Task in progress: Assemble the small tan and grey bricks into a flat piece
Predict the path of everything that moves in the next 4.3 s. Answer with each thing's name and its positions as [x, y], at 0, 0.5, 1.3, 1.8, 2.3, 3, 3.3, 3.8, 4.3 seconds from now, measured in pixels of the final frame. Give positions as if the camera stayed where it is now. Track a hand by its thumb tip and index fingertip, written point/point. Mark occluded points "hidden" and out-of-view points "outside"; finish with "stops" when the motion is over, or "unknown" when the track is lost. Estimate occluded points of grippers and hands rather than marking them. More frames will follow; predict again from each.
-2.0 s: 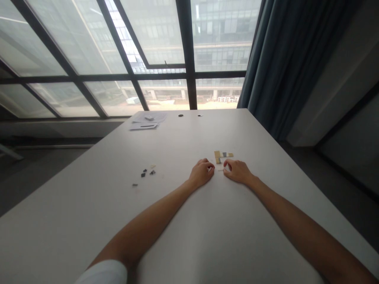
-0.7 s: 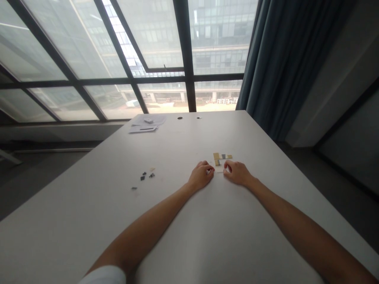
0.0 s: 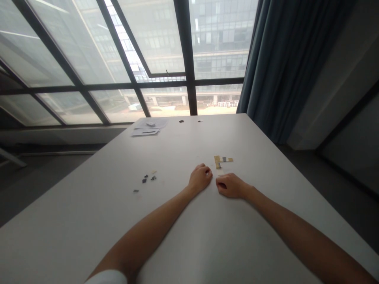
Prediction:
left hand: [210, 171]/[211, 175] [210, 171]/[210, 175] [210, 171]/[211, 175] [210, 171]/[210, 175] [210, 172]/[211, 175] [195, 157]/[197, 158] [163, 162]/[165, 161] [145, 177]/[142, 183] [145, 182]/[143, 183]
right hand: [221, 186]/[221, 189] [221, 186]/[222, 189] [221, 186]/[222, 189] [221, 186]/[222, 189] [222, 186]/[224, 189] [224, 179]/[224, 183] stops

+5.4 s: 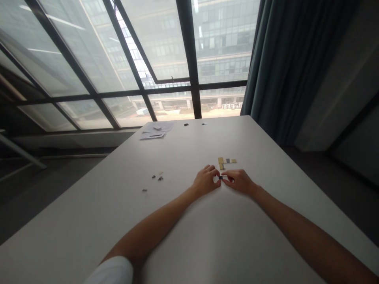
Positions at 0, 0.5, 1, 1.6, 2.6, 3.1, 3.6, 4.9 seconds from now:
dark grey brick: [220, 177] [221, 177] [221, 177] [221, 177] [220, 176] [220, 175] [220, 175] [233, 162]
left hand: [219, 180]/[220, 178] [219, 180]/[220, 176] [219, 180]/[219, 177] [218, 179]/[219, 177] [218, 179]/[219, 176] [218, 178]/[218, 176] [218, 178]/[218, 176] [215, 171]/[217, 173]
right hand: [225, 179]/[222, 176] [225, 179]/[224, 178] [225, 179]/[222, 177] [224, 178]/[222, 177] [224, 178]/[222, 176] [224, 177]/[222, 175] [224, 177]/[221, 174] [235, 164]/[235, 163]

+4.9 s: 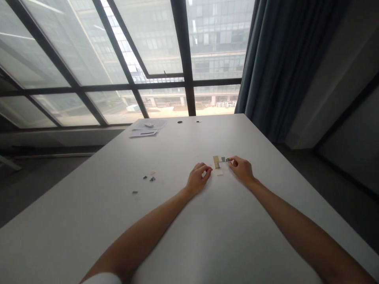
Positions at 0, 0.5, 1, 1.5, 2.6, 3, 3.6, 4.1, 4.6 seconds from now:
right hand: [230, 162]/[230, 162] [228, 165]/[228, 165] [228, 165]/[228, 166] [227, 164]/[227, 165] [227, 164]/[227, 165] [227, 164]/[227, 165] [230, 162]/[229, 164] [216, 188]/[218, 191] [216, 188]/[219, 191]

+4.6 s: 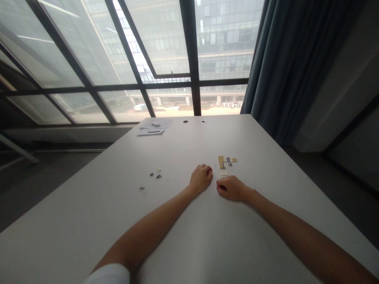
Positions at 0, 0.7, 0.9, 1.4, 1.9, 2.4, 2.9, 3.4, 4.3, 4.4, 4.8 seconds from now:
light tan brick: [159, 170] [159, 170] [159, 170] [161, 169] [163, 167] [185, 159] [213, 169] [218, 172] stops
left hand: [211, 171]/[212, 172] [192, 162]/[191, 160] [170, 163]/[168, 161] [159, 173]/[159, 170] [163, 169]/[163, 167] [187, 159]/[186, 157] [215, 168]/[211, 169] [217, 176]/[216, 170] [215, 177]/[217, 172] stops
right hand: [220, 188]/[223, 192] [220, 188]/[224, 192] [220, 188]/[224, 192] [220, 187]/[224, 192] [220, 187]/[224, 192] [219, 186]/[223, 191] [219, 175]/[220, 169] [221, 175]/[221, 173] [222, 177]/[222, 175] stops

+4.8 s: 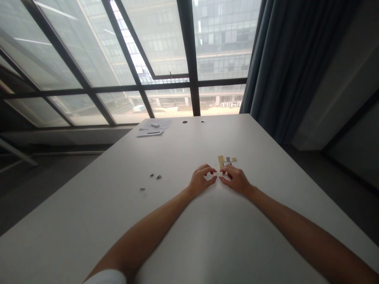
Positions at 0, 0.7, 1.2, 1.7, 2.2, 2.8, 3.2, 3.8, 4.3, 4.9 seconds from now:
light tan brick: [218, 174] [218, 174] [218, 173] [218, 173] [218, 173] [218, 172] [218, 172] [218, 173] [220, 172] [236, 162]
right hand: [222, 177]/[221, 174] [222, 177]/[220, 175] [222, 177]/[221, 174] [222, 177]/[221, 175] [222, 177]/[221, 174] [221, 176]/[220, 173] [221, 174]/[222, 176] [222, 175]/[222, 176] [224, 174]/[224, 175] [238, 162]/[239, 162]

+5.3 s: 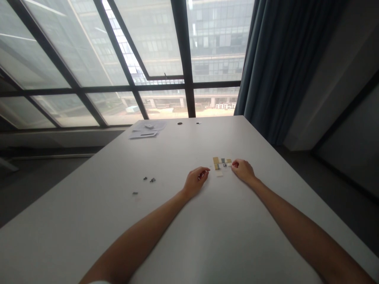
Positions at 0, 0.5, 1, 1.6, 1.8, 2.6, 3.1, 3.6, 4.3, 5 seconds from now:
right hand: [233, 166]/[233, 167] [232, 167]/[232, 166] [231, 165]/[232, 165] [233, 163]/[232, 164] [233, 163]/[232, 163] [238, 163]/[235, 164] [236, 165]/[234, 166] [236, 165]/[233, 167] [222, 189]/[219, 194] [221, 190]/[221, 193]

